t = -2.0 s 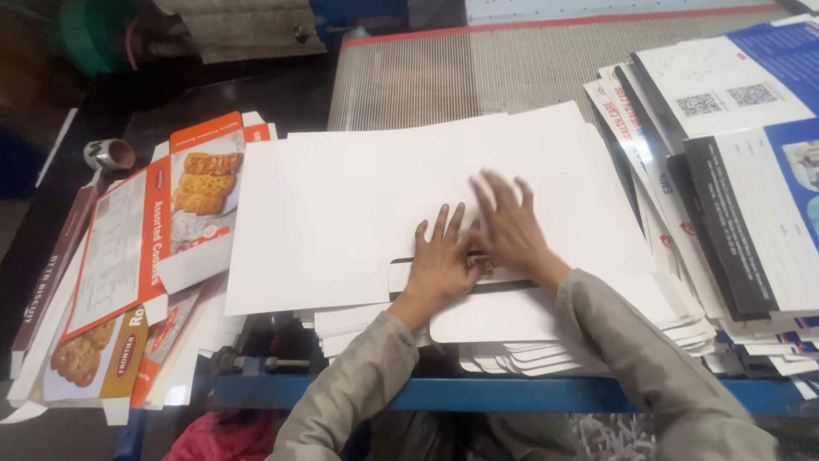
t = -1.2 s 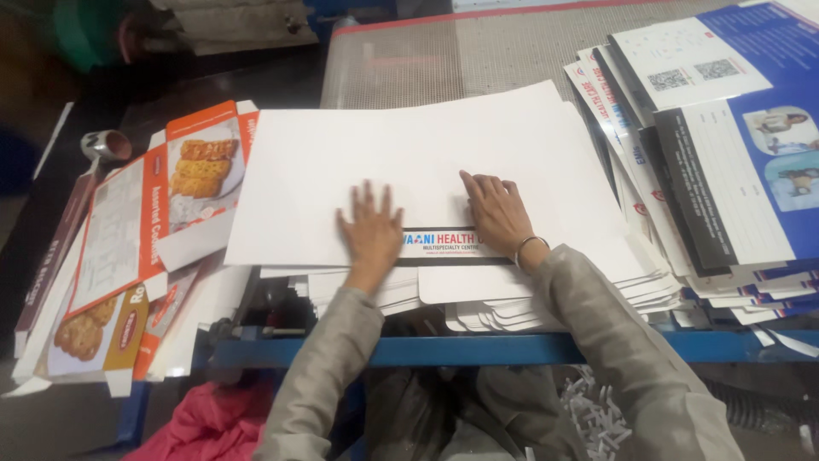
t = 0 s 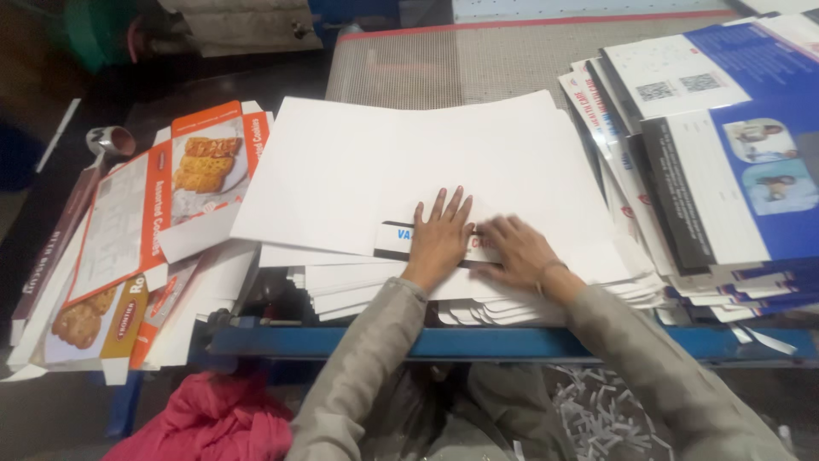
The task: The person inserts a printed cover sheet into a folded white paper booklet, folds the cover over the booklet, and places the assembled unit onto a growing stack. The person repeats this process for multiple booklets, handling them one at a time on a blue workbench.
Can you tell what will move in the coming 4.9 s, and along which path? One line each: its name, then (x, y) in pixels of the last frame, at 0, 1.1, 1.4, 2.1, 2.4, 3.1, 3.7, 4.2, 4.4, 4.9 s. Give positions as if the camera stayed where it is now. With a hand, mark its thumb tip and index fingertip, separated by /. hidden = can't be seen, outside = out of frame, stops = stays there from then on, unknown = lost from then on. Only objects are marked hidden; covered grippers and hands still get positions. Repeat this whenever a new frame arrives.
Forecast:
white card folder with blue printed cover: (390, 182) (407, 189) (419, 183) (582, 70) outside (758, 137) (751, 135) (731, 134) stops
white card folder with blue printed cover: hidden (430, 202) (430, 202) (430, 202) (430, 202) (430, 202) (430, 202) (412, 194) (404, 202) (371, 194)
left hand: (471, 230)/(470, 201) (494, 258)/(482, 256) (481, 246)/(480, 250) (395, 78)/(426, 38) (624, 67)/(639, 70) (443, 219)/(444, 219) (473, 237)/(471, 236) (489, 292)/(467, 230) (475, 316)/(461, 243) (501, 236)/(499, 233)
right hand: (474, 264)/(480, 236) (493, 256)/(493, 254) (489, 260)/(491, 256) (562, 266)/(537, 267) (736, 241)/(723, 214) (685, 244)/(679, 212) (641, 170)/(647, 131) (538, 296)/(540, 233) (546, 318)/(532, 264) (512, 239)/(511, 231)

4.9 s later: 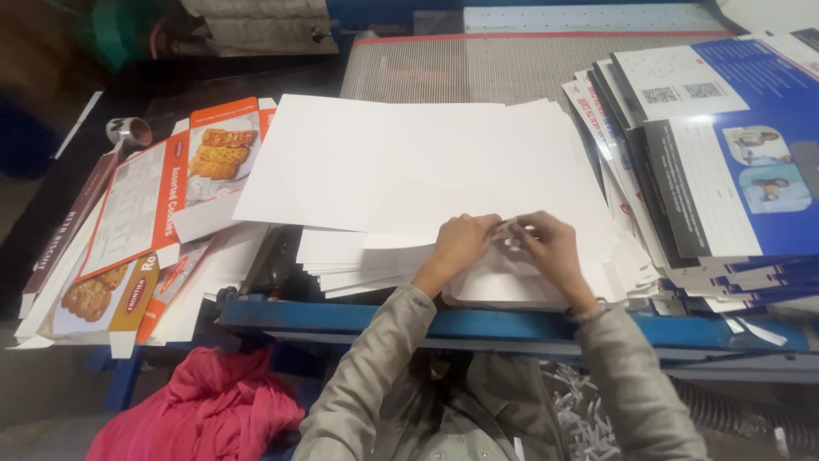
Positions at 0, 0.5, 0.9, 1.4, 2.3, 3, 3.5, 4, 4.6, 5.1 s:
white card folder with blue printed cover: (384, 169) (380, 158) (383, 150) (378, 150) (368, 155) (387, 170) (395, 167) (385, 167) (388, 155) (393, 173)
left hand: (502, 227)/(500, 226) (496, 229)/(498, 224) (495, 226)/(498, 221) (490, 226)/(496, 219) (494, 221)/(490, 219) (507, 229)/(504, 224) (461, 212)/(448, 184) (461, 231)/(454, 185) (457, 223)/(450, 188) (456, 222)/(450, 189)
right hand: (512, 230)/(512, 223) (506, 222)/(506, 213) (508, 217)/(508, 207) (497, 220)/(498, 211) (683, 297)/(693, 292) (509, 238)/(515, 233) (525, 235)/(530, 239) (436, 229)/(433, 192) (463, 206)/(471, 157) (469, 191)/(475, 159)

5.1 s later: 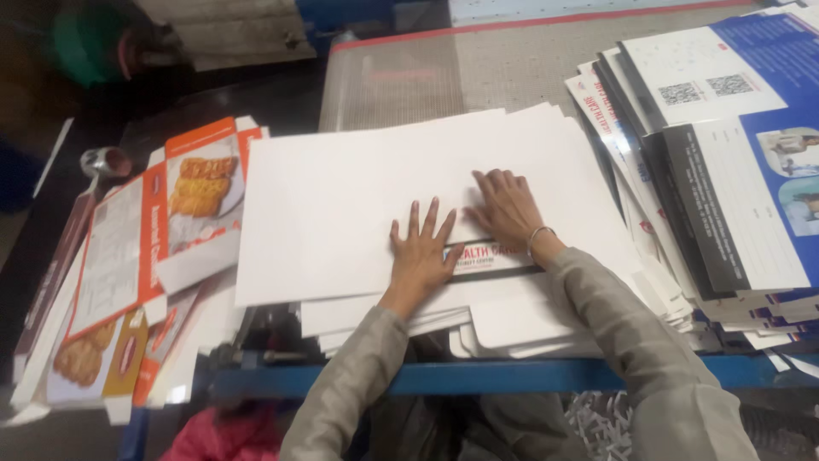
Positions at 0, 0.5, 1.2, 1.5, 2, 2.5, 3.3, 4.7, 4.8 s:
white card folder with blue printed cover: (384, 207) (386, 209) (396, 246) (462, 314) (752, 202) outside (803, 143) (787, 136) (787, 136)
white card folder with blue printed cover: hidden hidden hidden (474, 311) (474, 311) (474, 311) (474, 311) (419, 308) (413, 300)
left hand: (461, 242)/(451, 205) (441, 242)/(433, 209) (521, 292)/(512, 289) (447, 287)/(440, 279) (437, 111)/(474, 95) (609, 235)/(588, 224) (459, 284)/(447, 267) (499, 299)/(485, 247) (533, 294)/(526, 272)
right hand: (473, 204)/(478, 168) (511, 227)/(506, 194) (535, 293)/(533, 282) (645, 228)/(632, 247) (626, 310)/(588, 324) (787, 236)/(770, 216) (657, 191)/(655, 152) (551, 273)/(547, 269) (548, 281)/(547, 265)

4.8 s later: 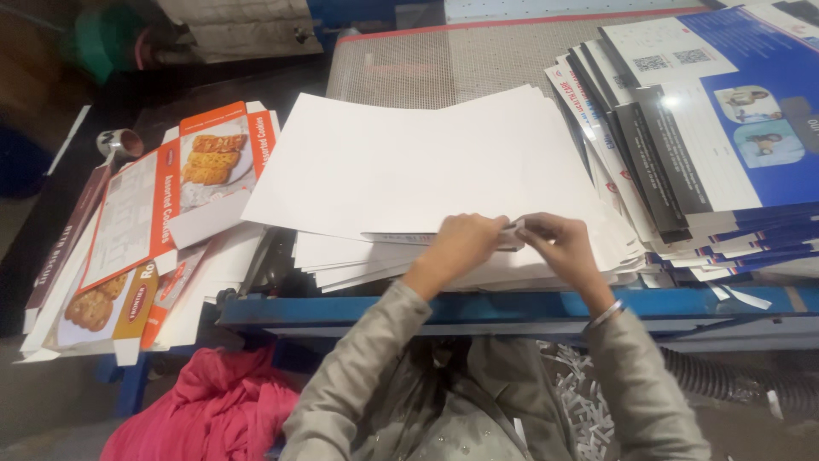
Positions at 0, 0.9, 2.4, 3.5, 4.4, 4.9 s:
white card folder with blue printed cover: (403, 174) (391, 170) (397, 166) (393, 159) (393, 131) (394, 141)
left hand: (508, 244)/(502, 227) (498, 253)/(506, 238) (514, 244)/(499, 246) (478, 219)/(468, 187) (471, 225)/(476, 186) (425, 216)/(420, 188)
right hand: (521, 234)/(520, 222) (529, 243)/(534, 230) (647, 320)/(661, 310) (530, 236)/(535, 238) (452, 218)/(456, 182) (477, 196)/(467, 159)

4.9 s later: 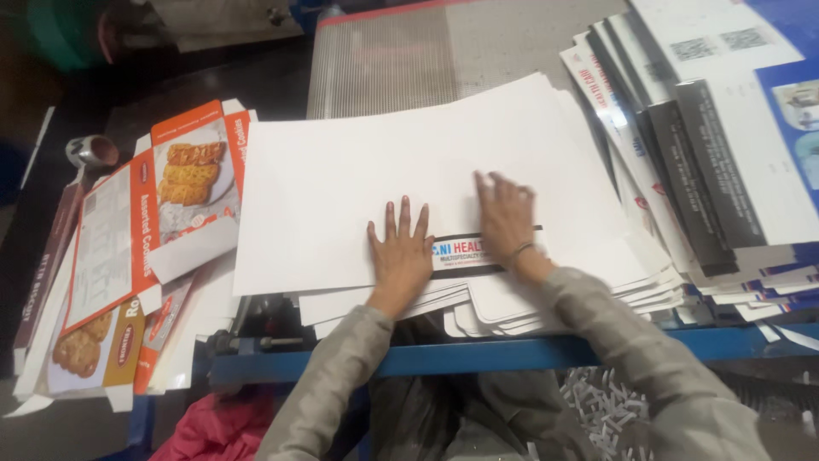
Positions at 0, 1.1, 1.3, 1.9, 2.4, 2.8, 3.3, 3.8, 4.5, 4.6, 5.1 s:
white card folder with blue printed cover: (390, 199) (425, 201) (425, 205) (792, 113) outside (818, 124) (791, 142) (775, 135) (803, 126) (802, 119) (786, 130)
white card folder with blue printed cover: hidden hidden hidden (463, 224) (463, 224) (463, 224) (463, 224) (463, 224) (463, 224) (463, 224) (445, 239)
left hand: (431, 242)/(424, 210) (433, 249)/(423, 216) (417, 287)/(404, 249) outside/(528, 9) (685, 91)/(633, 122) (636, 69)/(563, 109) (679, 108)/(587, 104) (669, 116)/(592, 105) (397, 316)/(391, 287) (373, 317)/(372, 294) (521, 353)/(493, 275)
right hand: (490, 216)/(477, 175) (503, 291)/(503, 257) (502, 283)/(521, 278) (678, 300)/(717, 301) outside/(816, 186) outside outside outside (663, 211)/(651, 179) (668, 214)/(659, 184) (575, 327)/(575, 251)

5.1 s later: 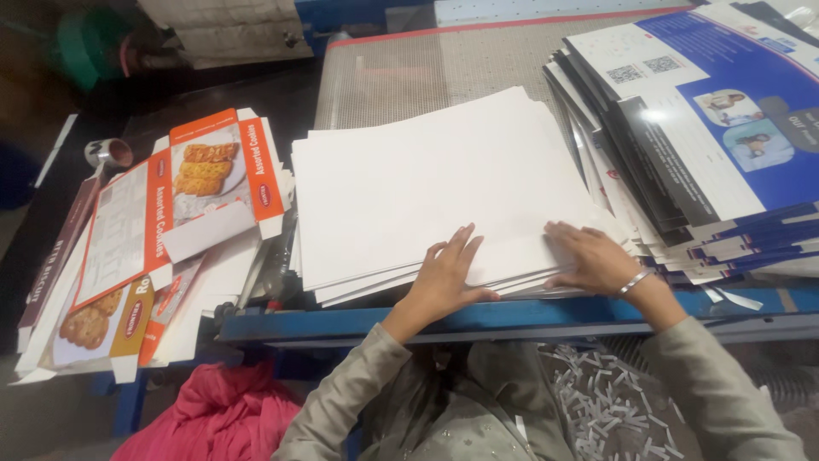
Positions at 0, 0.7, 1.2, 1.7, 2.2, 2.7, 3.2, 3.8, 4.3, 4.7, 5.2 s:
white card folder with blue printed cover: (433, 192) (430, 190) (396, 196) (398, 194) (387, 197) (384, 194) (382, 193) (389, 195) (382, 194) (389, 189) (386, 188)
left hand: (496, 301)/(473, 237) (432, 259)/(434, 254) (503, 263)/(497, 222) (509, 254)/(514, 237) (501, 256)/(515, 233) (503, 261)/(516, 228) (504, 259)/(514, 230) (507, 257)/(492, 254) (492, 253)/(481, 226) (487, 246)/(481, 206) (474, 250)/(477, 217)
right hand: (543, 286)/(543, 223) (501, 248)/(518, 248) (512, 241)/(515, 229) (544, 249)/(541, 240) (559, 250)/(553, 236) (540, 247)/(543, 241) (556, 252)/(561, 252) (564, 280)/(568, 276) (526, 257)/(530, 256) (536, 247)/(541, 254) (454, 221)/(469, 181)

